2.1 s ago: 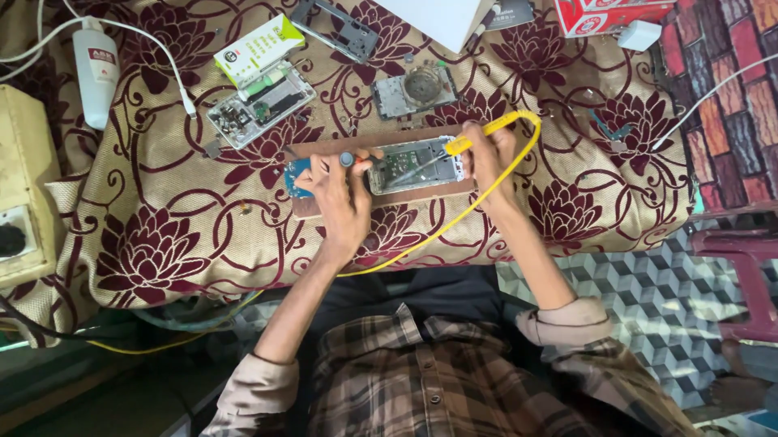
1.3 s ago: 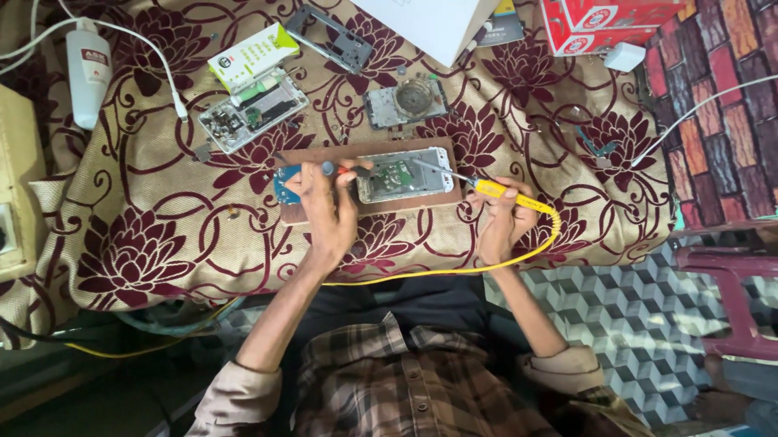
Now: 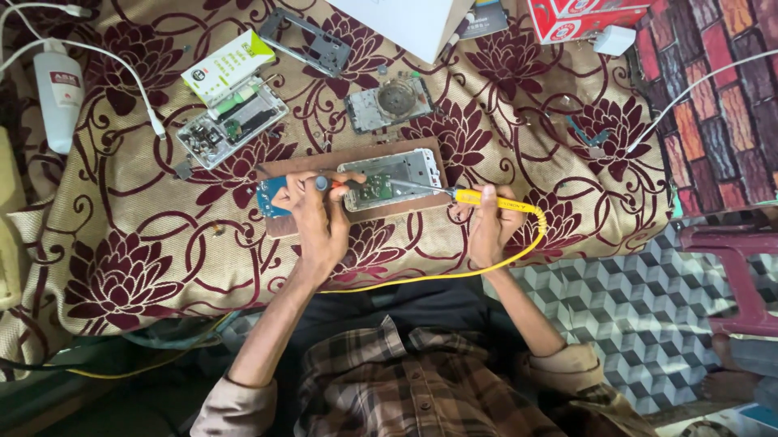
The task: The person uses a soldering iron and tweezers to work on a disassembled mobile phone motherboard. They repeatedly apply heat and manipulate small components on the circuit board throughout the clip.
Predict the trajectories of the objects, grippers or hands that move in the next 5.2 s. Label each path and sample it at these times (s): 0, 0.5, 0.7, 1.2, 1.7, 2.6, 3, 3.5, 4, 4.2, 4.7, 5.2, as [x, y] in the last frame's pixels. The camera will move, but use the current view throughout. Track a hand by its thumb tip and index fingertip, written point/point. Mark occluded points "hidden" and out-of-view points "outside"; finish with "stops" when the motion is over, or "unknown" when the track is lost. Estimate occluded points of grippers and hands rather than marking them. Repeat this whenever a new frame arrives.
yellow soldering iron: [467, 197] [462, 191] [458, 195] [450, 189] [462, 186] [457, 194] [459, 197] [459, 198] [474, 191] [474, 193] [474, 194] [468, 198]
right hand: [487, 191]/[476, 195] [478, 185]/[468, 188] [476, 191]/[469, 189] [461, 191]/[460, 181] [479, 183]/[467, 180] [472, 189]/[466, 191] [475, 191]/[468, 197] [478, 190]/[468, 196] [500, 184]/[482, 187] [499, 186]/[481, 190] [498, 189]/[480, 190] [495, 190]/[474, 195]

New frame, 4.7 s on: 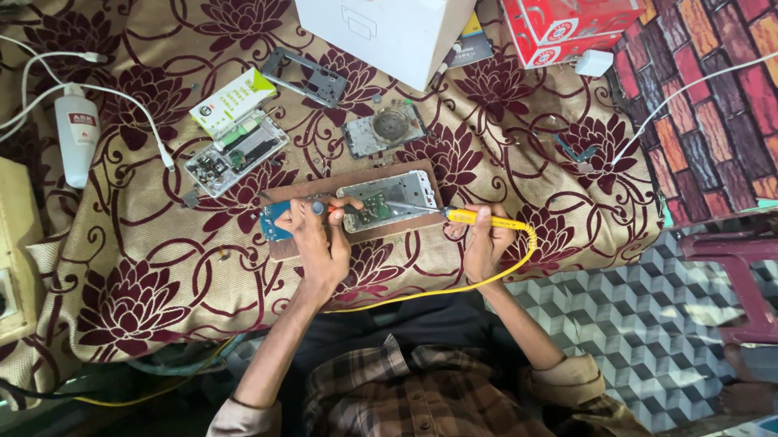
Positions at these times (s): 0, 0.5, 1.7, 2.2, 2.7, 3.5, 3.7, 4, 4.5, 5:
yellow soldering iron: [461, 216] [456, 220] [461, 219] [457, 220] [459, 215] [455, 211] [446, 196] [437, 195] [410, 174] [378, 131]
orange screwdriver with grey cap: [325, 208] [321, 205] [329, 206] [339, 211] [340, 208] [332, 202] [320, 182] [312, 178] [316, 174] [301, 166]
left hand: [334, 214]/[338, 208] [329, 213]/[332, 207] [337, 207]/[341, 206] [340, 216]/[350, 208] [344, 209]/[351, 200] [338, 207]/[344, 201] [326, 189]/[329, 183] [314, 191]/[311, 177] [321, 189]/[317, 175] [307, 181]/[307, 171]
right hand: [484, 210]/[467, 212] [481, 212]/[461, 217] [484, 210]/[467, 215] [476, 210]/[464, 215] [478, 203]/[464, 210] [475, 202]/[463, 207] [467, 187]/[454, 192] [455, 183]/[445, 189] [420, 156]/[434, 174] [373, 115]/[390, 126]

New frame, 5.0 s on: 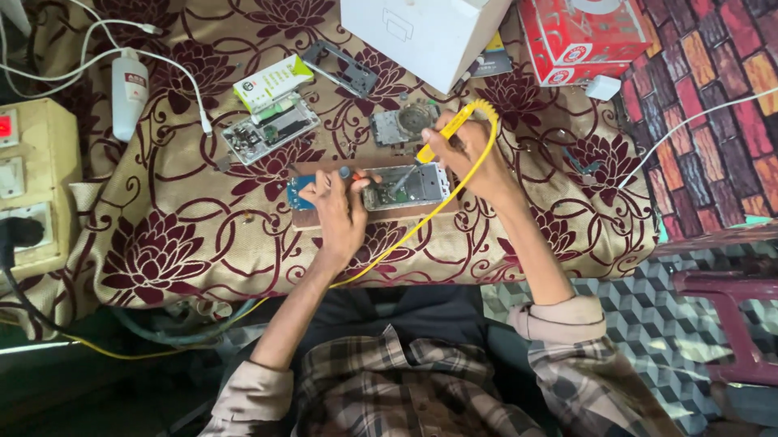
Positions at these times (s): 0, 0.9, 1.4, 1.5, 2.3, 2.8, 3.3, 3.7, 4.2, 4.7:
yellow soldering iron: [428, 152] [410, 151] [413, 144] [405, 144] [409, 146] [411, 147] [417, 157] [433, 157] [460, 185] [472, 148]
right hand: [426, 137]/[438, 148] [400, 144]/[409, 145] [407, 119]/[417, 130] [401, 120]/[410, 126] [399, 130]/[414, 139] [402, 132]/[411, 140] [416, 127]/[434, 148] [438, 134]/[446, 153] [483, 172]/[466, 181] [486, 147]/[481, 143]

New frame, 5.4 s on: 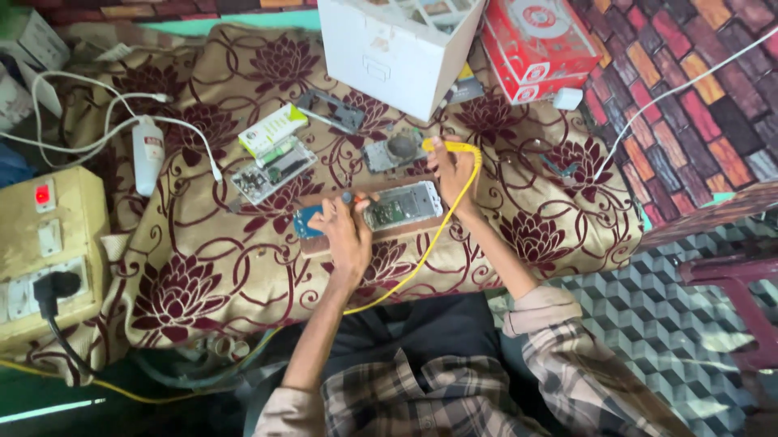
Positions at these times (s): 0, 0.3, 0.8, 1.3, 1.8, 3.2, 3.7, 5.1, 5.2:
yellow soldering iron: [429, 144] [435, 141] [428, 138] [420, 150] [419, 143] [494, 214] [492, 220] [490, 210] [488, 205]
orange screwdriver with grey cap: [353, 199] [350, 192] [347, 194] [349, 195] [345, 195] [380, 210] [385, 208] [385, 199] [383, 199]
left hand: [357, 209]/[357, 197] [354, 201]/[351, 191] [352, 208]/[354, 195] [355, 205]/[355, 194] [351, 205]/[349, 191] [385, 219]/[389, 205] [391, 208]/[394, 203] [387, 212]/[394, 194] [387, 212]/[392, 196]
right hand: [435, 135]/[429, 137] [440, 130]/[440, 137] [430, 132]/[428, 136] [425, 139]/[422, 145] [420, 137]/[421, 145] [525, 204]/[496, 207] [516, 210]/[492, 213] [509, 198]/[494, 207] [507, 191]/[492, 202]

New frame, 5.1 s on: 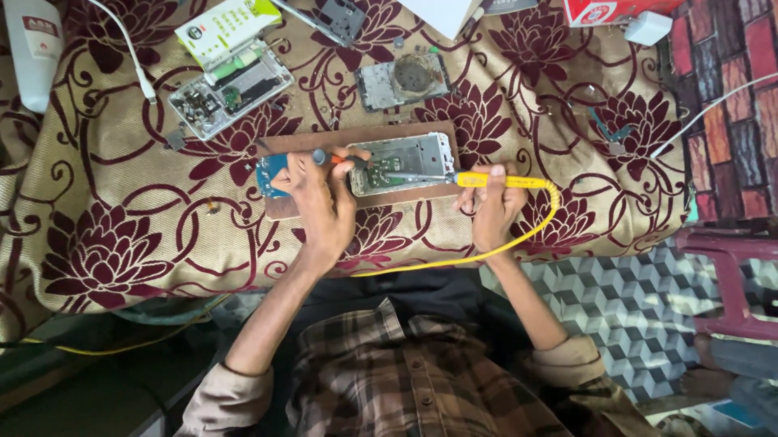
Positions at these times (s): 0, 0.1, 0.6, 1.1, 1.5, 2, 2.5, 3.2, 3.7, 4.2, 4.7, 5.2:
yellow soldering iron: [470, 180] [469, 174] [421, 145] [390, 127] [374, 121] [381, 129] [400, 121] [375, 115] [468, 130] [479, 177] [472, 189] [482, 190]
orange screwdriver with grey cap: [328, 158] [326, 157] [317, 156] [313, 155] [313, 154] [314, 157] [314, 156] [312, 153] [309, 153] [320, 165] stops
left hand: [332, 174]/[340, 154] [332, 174]/[338, 156] [323, 169]/[325, 159] [322, 171]/[322, 161] [321, 168]/[323, 154] [320, 177]/[323, 158] [322, 172]/[322, 159] [319, 175]/[317, 157] [319, 160]/[315, 155] [323, 177]/[325, 165] [329, 174]/[326, 172] [331, 171]/[334, 167]
right hand: [497, 168]/[477, 175] [496, 160]/[476, 169] [429, 122]/[449, 137] [383, 103]/[419, 110] [355, 98]/[384, 100] [371, 93]/[396, 114] [398, 98]/[402, 118] [373, 90]/[376, 100] [491, 100]/[473, 116] [512, 166]/[487, 168] [504, 183]/[480, 183] [514, 186]/[495, 186]

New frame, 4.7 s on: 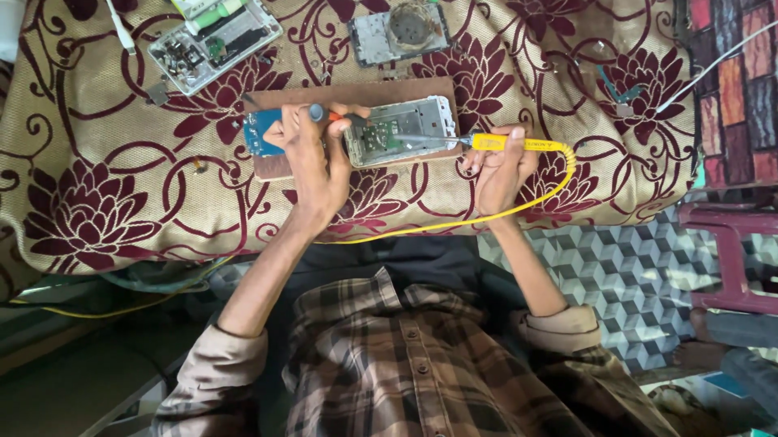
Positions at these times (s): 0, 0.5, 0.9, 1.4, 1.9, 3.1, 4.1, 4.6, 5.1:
yellow soldering iron: [487, 142] [498, 143] [487, 153] [500, 151] [493, 153] [458, 150] [499, 123] [478, 134] [474, 153]
orange screwdriver with grey cap: [326, 114] [331, 111] [335, 115] [334, 110] [331, 108] [327, 101] stops
left hand: [338, 120]/[335, 117] [340, 117]/[343, 112] [344, 122]/[345, 117] [342, 118]/[344, 115] [339, 116]/[341, 109] [332, 109]/[335, 104] stops
right hand: [522, 134]/[496, 135] [533, 137]/[512, 138] [518, 145]/[501, 142] [531, 149]/[516, 140] [526, 147]/[510, 144] [479, 143]/[476, 146] [537, 114]/[515, 123] [509, 126]/[496, 135] [497, 153]/[495, 156]

